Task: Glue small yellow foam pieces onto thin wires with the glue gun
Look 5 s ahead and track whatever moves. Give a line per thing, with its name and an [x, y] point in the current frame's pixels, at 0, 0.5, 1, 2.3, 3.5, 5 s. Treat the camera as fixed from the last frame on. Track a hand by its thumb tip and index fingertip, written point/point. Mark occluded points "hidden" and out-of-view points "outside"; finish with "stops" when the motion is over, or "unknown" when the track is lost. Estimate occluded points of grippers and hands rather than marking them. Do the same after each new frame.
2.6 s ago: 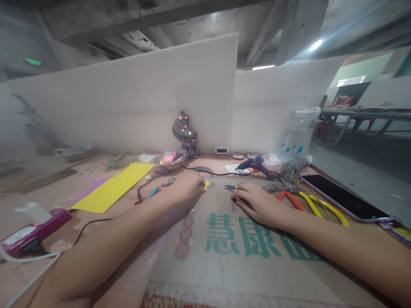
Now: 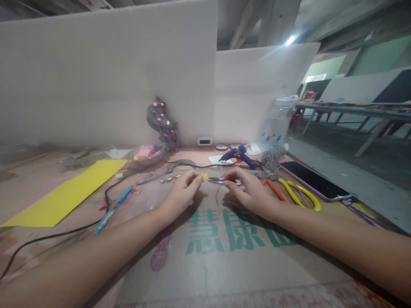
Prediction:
small yellow foam flower: [205, 177] [204, 176] [206, 177] [209, 181] [211, 183] [206, 177]
blue hot glue gun: [237, 155] [237, 155] [237, 155] [242, 146] [220, 165] [238, 184]
left hand: [204, 176]/[199, 185] [201, 174]/[198, 185] [203, 176]/[201, 185] [205, 178]/[204, 187] [209, 184]/[209, 193] [202, 179]/[201, 187]
right hand: [225, 182]/[225, 182] [240, 153]/[238, 160] [243, 158]/[241, 152] [237, 154]/[236, 158] [208, 179]/[211, 177] [226, 190]/[226, 192]

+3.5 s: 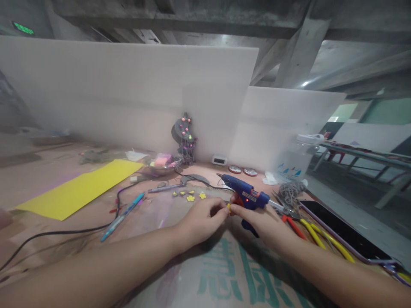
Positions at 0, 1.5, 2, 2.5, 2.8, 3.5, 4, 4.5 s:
small yellow foam flower: [229, 208] [224, 201] stops
blue hot glue gun: [246, 192] [266, 222] [281, 209] [304, 192] [269, 219] [265, 221] stops
left hand: [228, 209]/[226, 219] [221, 202]/[218, 211] [220, 201]/[218, 210] [221, 202]/[218, 211] [220, 202]/[219, 210] [221, 200]/[219, 210] [221, 201]/[221, 209] [222, 201]/[221, 208]
right hand: [231, 205]/[232, 202] [251, 222]/[247, 223] [263, 205]/[266, 222] [290, 188]/[278, 199] [252, 223]/[250, 224] [250, 221]/[260, 236] [248, 225]/[257, 228] [251, 224]/[253, 226]

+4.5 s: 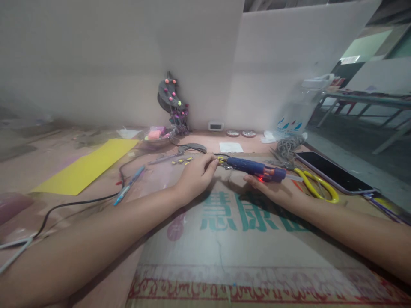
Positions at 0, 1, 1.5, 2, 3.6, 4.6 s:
right hand: [244, 176]/[247, 178] [243, 177]/[246, 177] [243, 176]/[245, 176] [245, 177]/[242, 175] [251, 175]/[243, 170] [243, 176]/[248, 178]

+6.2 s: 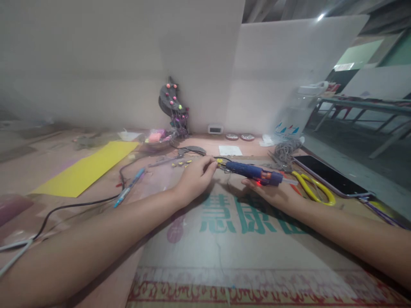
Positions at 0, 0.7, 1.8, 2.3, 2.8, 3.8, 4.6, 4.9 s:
small yellow foam flower: [220, 161] [219, 160] [224, 168] [223, 168] [224, 169] [224, 167] [228, 171] [225, 166]
blue hot glue gun: [254, 172] [254, 172] [239, 140] stops
short thin wire: hidden hidden [229, 180] [229, 180] [229, 180] [241, 160] [235, 164] [229, 172]
pink utility knife: hidden hidden [239, 170] [239, 170] [238, 171] [243, 181] [243, 190] [243, 190]
left hand: [216, 163]/[215, 170] [214, 162]/[213, 171] [219, 169]/[219, 175] [219, 168]/[218, 175] [220, 169]/[219, 175] [220, 168]/[219, 173] [225, 174]/[223, 180] [223, 169]/[220, 176]
right hand: [247, 182]/[244, 172] [244, 180]/[247, 183] [237, 148]/[241, 148] [248, 162]/[241, 158] [238, 169]/[236, 174] [238, 159]/[237, 163] [232, 167]/[232, 172] [229, 173]/[225, 165]

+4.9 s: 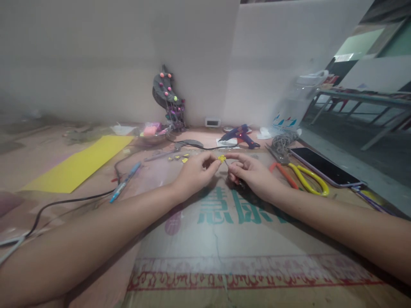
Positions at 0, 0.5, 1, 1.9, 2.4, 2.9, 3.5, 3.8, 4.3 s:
small yellow foam flower: [222, 158] [220, 157] [224, 161] [227, 162] [223, 162] [222, 161] [226, 170] [227, 172] [225, 166]
left hand: [220, 162]/[218, 169] [218, 161]/[216, 167] [222, 164]/[221, 171] [225, 165]/[223, 168] [220, 164]/[219, 170] [219, 162]/[216, 169] [223, 171]/[221, 175] [224, 173]/[223, 178] [222, 167]/[219, 173]
right hand: [226, 165]/[222, 158] [224, 167]/[227, 170] [223, 166]/[227, 170] [223, 165]/[229, 170] [225, 166]/[226, 168] [232, 162]/[232, 161] [232, 164]/[229, 168] stops

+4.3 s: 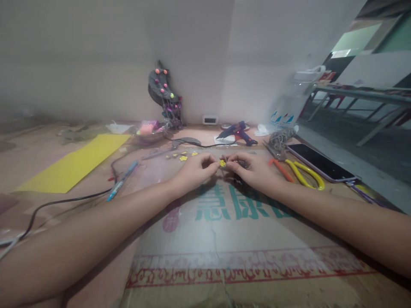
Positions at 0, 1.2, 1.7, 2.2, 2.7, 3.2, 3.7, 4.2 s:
left hand: [219, 165]/[217, 170] [220, 165]/[217, 171] [221, 166]/[218, 172] [220, 166]/[217, 171] [216, 163]/[219, 160] [219, 163]/[222, 162] [222, 166]/[218, 171] [222, 164]/[220, 170]
right hand: [226, 163]/[226, 167] [226, 164]/[219, 161] [225, 165]/[225, 162] [224, 163]/[223, 171] [224, 164]/[225, 171] [225, 163]/[225, 171] [226, 162]/[227, 170] [224, 165]/[224, 172]

